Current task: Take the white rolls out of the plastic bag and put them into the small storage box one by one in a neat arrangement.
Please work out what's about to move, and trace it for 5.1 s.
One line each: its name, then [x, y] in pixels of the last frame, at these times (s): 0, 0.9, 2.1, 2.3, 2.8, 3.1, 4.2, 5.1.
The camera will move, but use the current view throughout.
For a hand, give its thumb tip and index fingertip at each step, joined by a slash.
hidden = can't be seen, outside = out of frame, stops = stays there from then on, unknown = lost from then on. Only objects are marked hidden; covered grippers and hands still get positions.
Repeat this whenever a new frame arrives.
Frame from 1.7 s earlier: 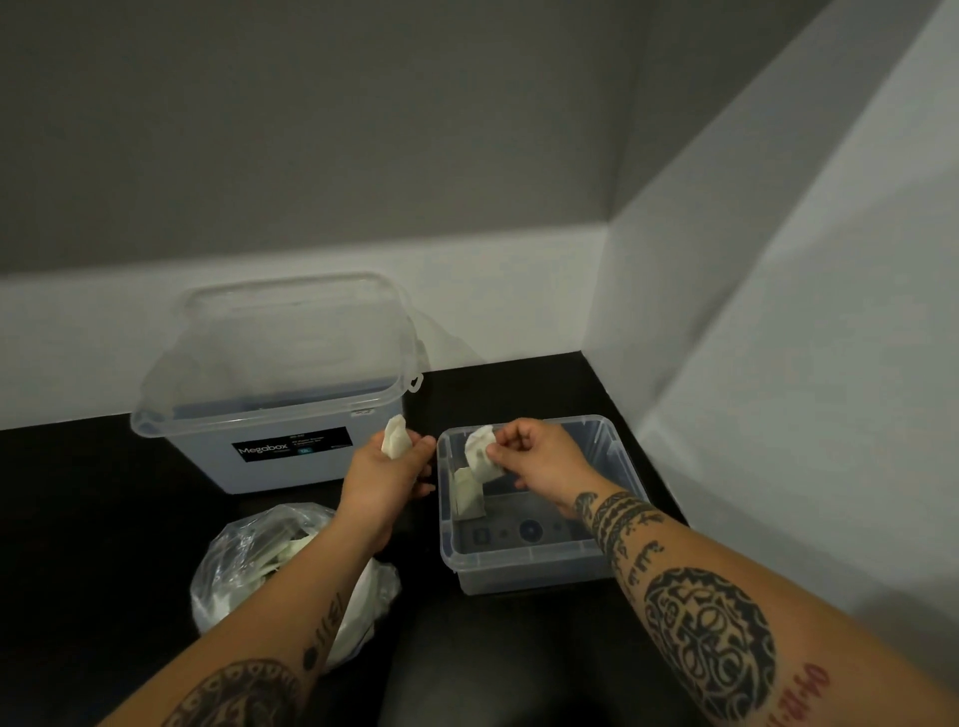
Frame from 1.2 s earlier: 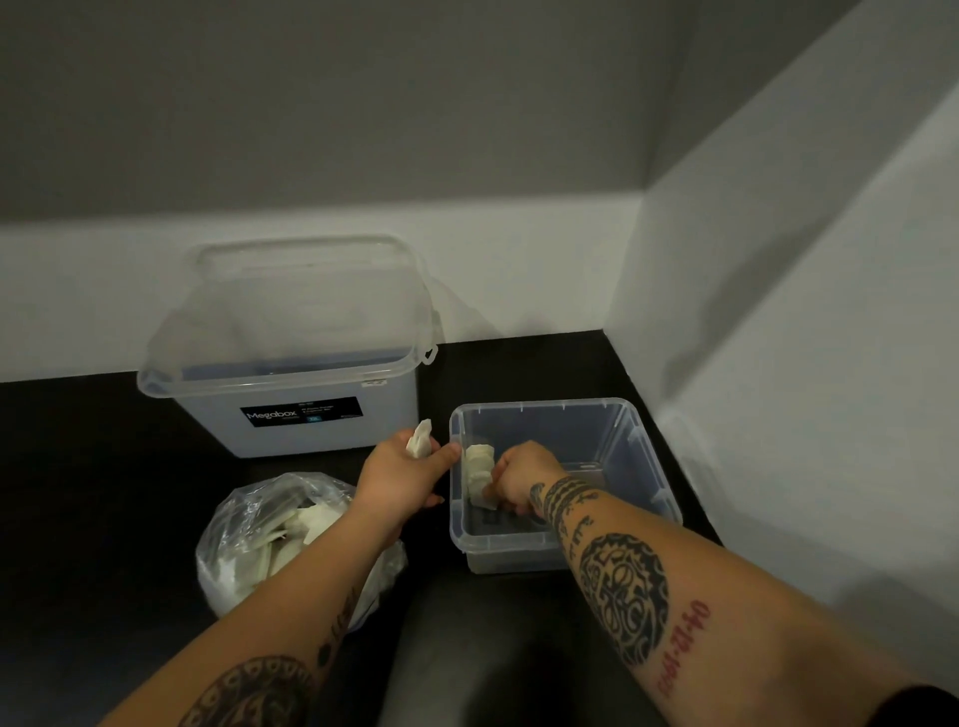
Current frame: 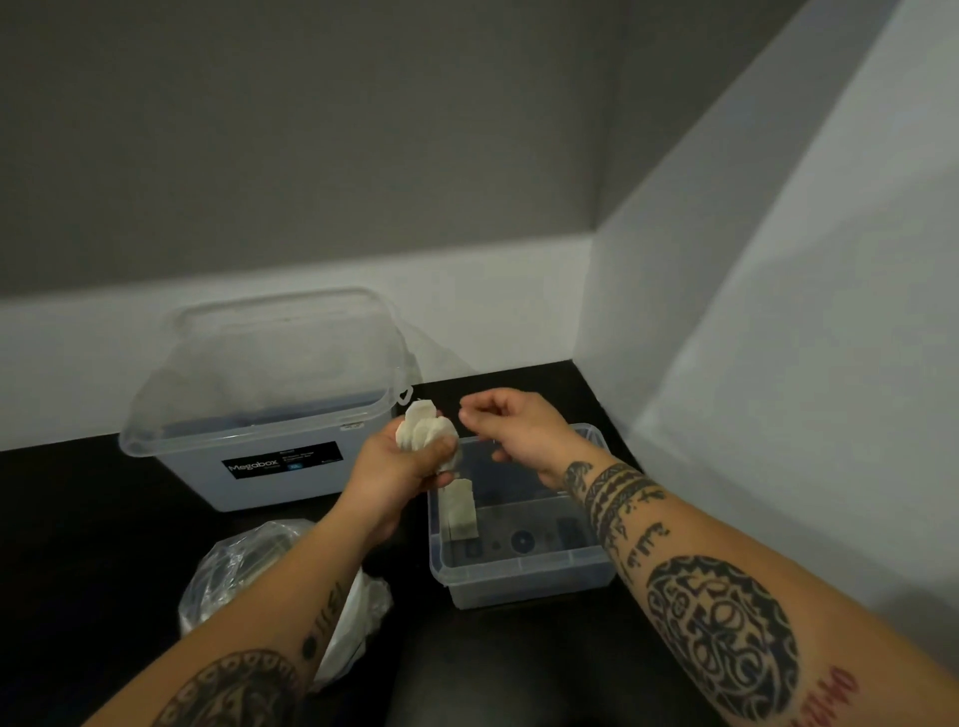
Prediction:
bunch of white rolls: [423, 427] [388, 455] [415, 437] [420, 427] [384, 449] [402, 480] [386, 475] [397, 455]
white roll: hidden [467, 493] [462, 527] [462, 527] [462, 527] hidden hidden hidden
white roll: hidden hidden hidden [451, 436] [465, 483] [472, 532] [454, 537] [451, 540]
left hand: [453, 442]/[445, 421] [416, 452]/[408, 445] [419, 442]/[425, 427] [445, 430]/[439, 415] [409, 443]/[413, 447] [435, 480]/[427, 487] [419, 471]/[409, 478] [423, 449]/[425, 449]
right hand: [462, 412]/[459, 403] [466, 482]/[467, 478] [486, 470]/[489, 474] [474, 425]/[466, 417] [477, 484]/[476, 478] [486, 534]/[484, 527] [464, 532]/[472, 522] [466, 441]/[464, 438]

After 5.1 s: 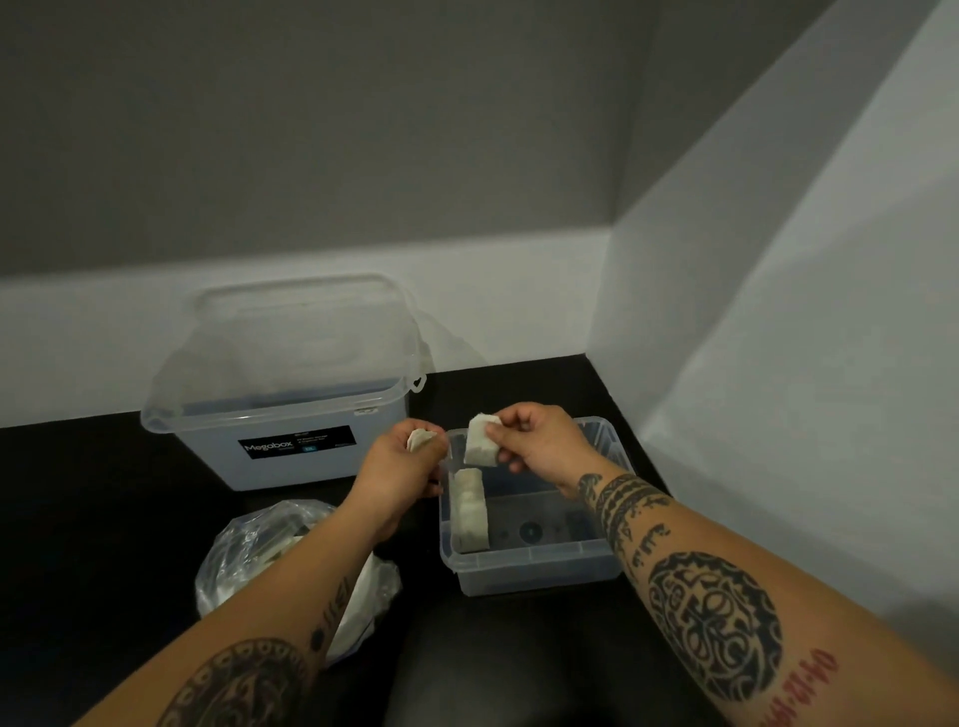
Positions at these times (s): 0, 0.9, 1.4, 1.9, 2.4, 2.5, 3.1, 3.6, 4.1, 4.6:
bunch of white rolls: [420, 441] [420, 470] [412, 464] [442, 431] hidden hidden hidden hidden hidden hidden
white roll: [481, 441] [469, 529] [471, 530] [474, 529] [474, 529] hidden hidden hidden hidden hidden
white roll: hidden hidden hidden [462, 438] [486, 482] [486, 512] [473, 534] [475, 534] [475, 534] hidden
white roll: hidden hidden hidden hidden [408, 444] [401, 454] [415, 464] [437, 417] [483, 451] [476, 541]
left hand: [446, 436]/[447, 437] [453, 469]/[440, 464] [450, 463]/[429, 458] [462, 435]/[459, 409] [430, 433]/[436, 433] [433, 444]/[427, 444] [447, 466]/[439, 463] [449, 417]/[459, 417] [454, 417]/[460, 404] [446, 454]/[440, 453]
right hand: [489, 430]/[487, 427] [468, 530]/[475, 521] [471, 527]/[481, 514] [488, 417]/[484, 414] [490, 468]/[490, 467] [484, 496]/[486, 493] [478, 540]/[481, 528] [478, 449]/[477, 444] [490, 450]/[490, 444] [487, 550]/[485, 537]

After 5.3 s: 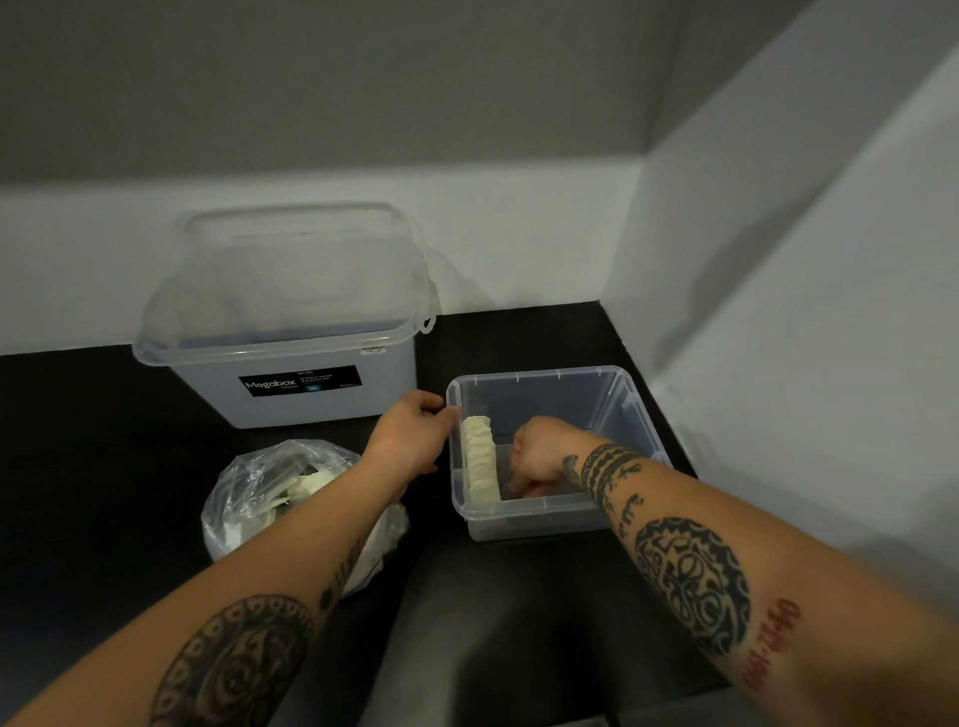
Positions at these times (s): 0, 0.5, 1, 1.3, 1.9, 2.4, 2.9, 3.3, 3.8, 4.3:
white roll: hidden hidden hidden hidden [267, 484] [226, 468] [234, 470] [231, 482] [214, 462] [213, 453]
bunch of white rolls: hidden hidden hidden hidden hidden hidden [305, 505] [281, 487] [270, 459] [261, 460]
left hand: [454, 402]/[445, 395] [331, 384]/[339, 396] [263, 489]/[273, 491] [248, 529]/[268, 483] [253, 468]/[269, 435] [238, 473]/[257, 461] [241, 492]/[259, 480] [257, 456]/[282, 467] [260, 471]/[273, 453] [256, 460]/[259, 436]
right hand: [508, 489]/[513, 477] [374, 404]/[384, 393] [303, 534]/[306, 518] [282, 532]/[299, 504] [264, 485]/[261, 476] [287, 513]/[294, 501] [307, 515]/[315, 510] [283, 483]/[286, 469] [283, 467]/[308, 445] [316, 445]/[329, 420]

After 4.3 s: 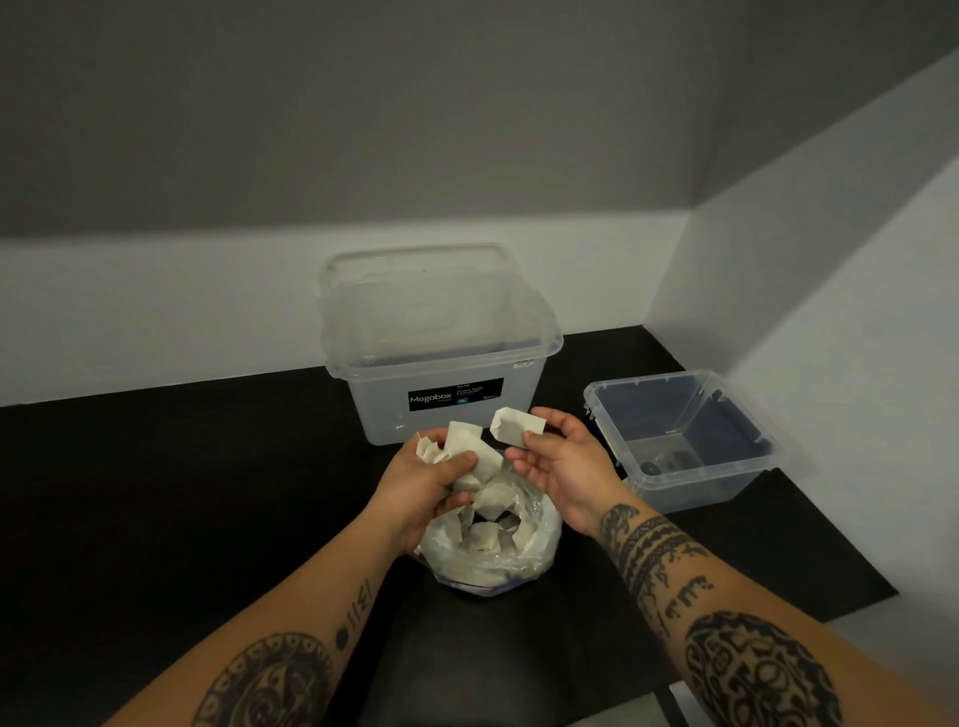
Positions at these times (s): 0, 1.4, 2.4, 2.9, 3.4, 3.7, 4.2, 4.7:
white roll: [429, 451] [425, 443] [440, 453] [477, 460] hidden hidden hidden hidden
bunch of white rolls: [472, 454] [477, 464] [505, 411] [506, 422] [547, 405] [586, 379] [574, 388] [578, 407]
white roll: hidden hidden hidden hidden hidden hidden [658, 390] [629, 469]
left hand: [474, 453]/[461, 435] [464, 431]/[472, 436] [434, 399]/[478, 424] [489, 413]/[515, 437] [558, 386]/[558, 372] [606, 376]/[595, 355] [600, 385]/[592, 367] [611, 410]/[591, 397]
right hand: [523, 436]/[525, 417] [484, 464]/[490, 462] [511, 401]/[499, 397] [496, 414]/[494, 415] [552, 390]/[558, 384] [600, 363]/[601, 357] [640, 393]/[634, 383] [632, 485]/[619, 477]

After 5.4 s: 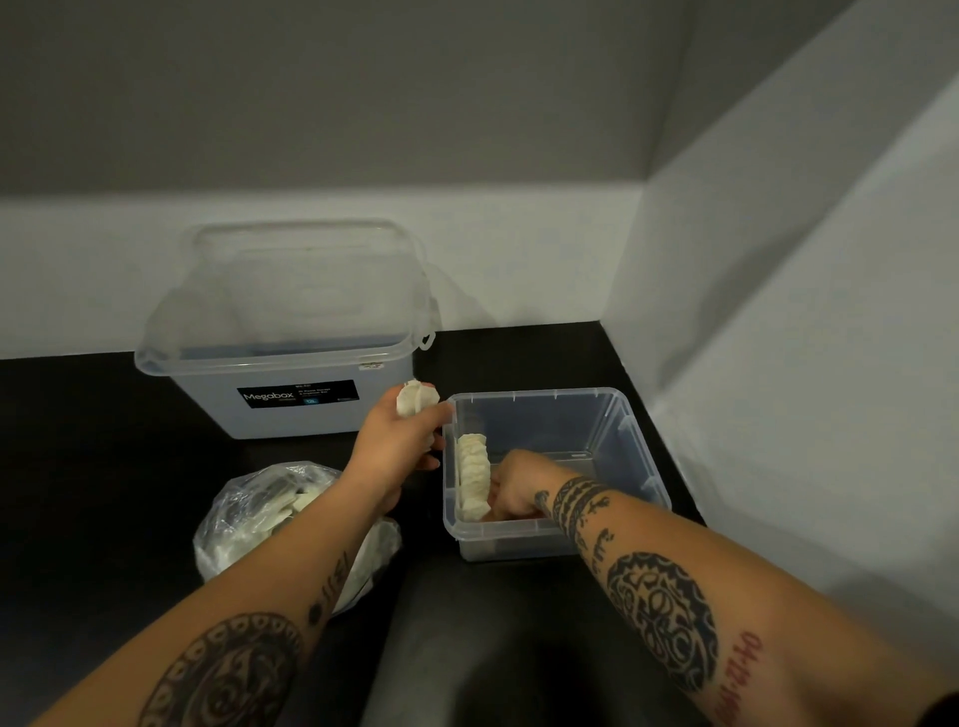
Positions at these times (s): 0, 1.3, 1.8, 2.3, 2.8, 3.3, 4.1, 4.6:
bunch of white rolls: [417, 399] [458, 385] [436, 408] [442, 412] [442, 413] [430, 409] [432, 375] [465, 382]
white roll: hidden [519, 405] [502, 452] [508, 458] [508, 460] [495, 453] stops
left hand: [448, 403]/[435, 386] [491, 378]/[488, 384] [465, 410]/[445, 393] [473, 412]/[452, 389] [473, 414]/[452, 391] [463, 408]/[441, 388] [448, 390]/[444, 379] [508, 406]/[491, 388]
right hand: [487, 520]/[495, 500] [522, 402]/[521, 397] [505, 452]/[506, 445] [513, 466]/[519, 463] [519, 468]/[529, 461] [506, 453]/[511, 452] [530, 414]/[531, 412] [505, 390]/[499, 385]

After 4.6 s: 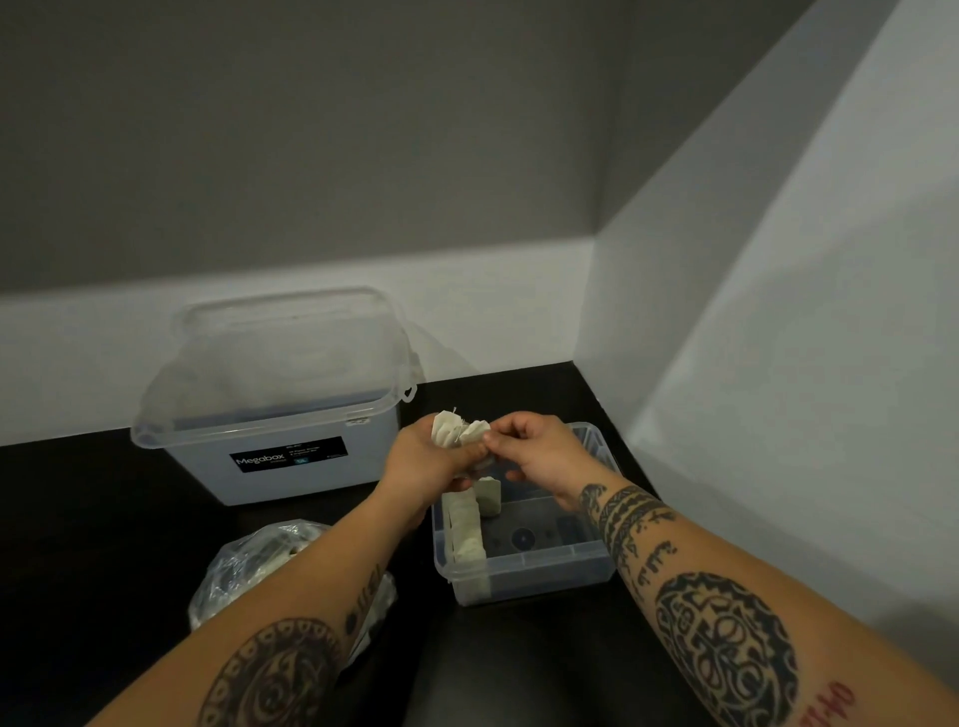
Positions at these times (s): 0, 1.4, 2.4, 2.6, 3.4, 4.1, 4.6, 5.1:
bunch of white rolls: [448, 430] [427, 450] [449, 428] [448, 428] [421, 441] [421, 455] [423, 456] [408, 424]
white roll: [475, 436] [488, 500] [490, 502] [490, 502] [490, 502] hidden hidden hidden
white roll: hidden hidden hidden [478, 434] [494, 474] [490, 504] stops
left hand: [489, 449]/[473, 434] [449, 449]/[433, 436] [465, 433]/[462, 415] [477, 435]/[466, 418] [445, 436]/[429, 426] [442, 447]/[430, 432] [442, 447]/[431, 433] [436, 414]/[404, 405]
right hand: [486, 435]/[480, 430] [493, 507]/[500, 500] [495, 422]/[491, 416] [485, 426]/[479, 417] [499, 472]/[503, 469] [499, 504]/[505, 503] [491, 509]/[503, 505] [512, 458]/[517, 457]

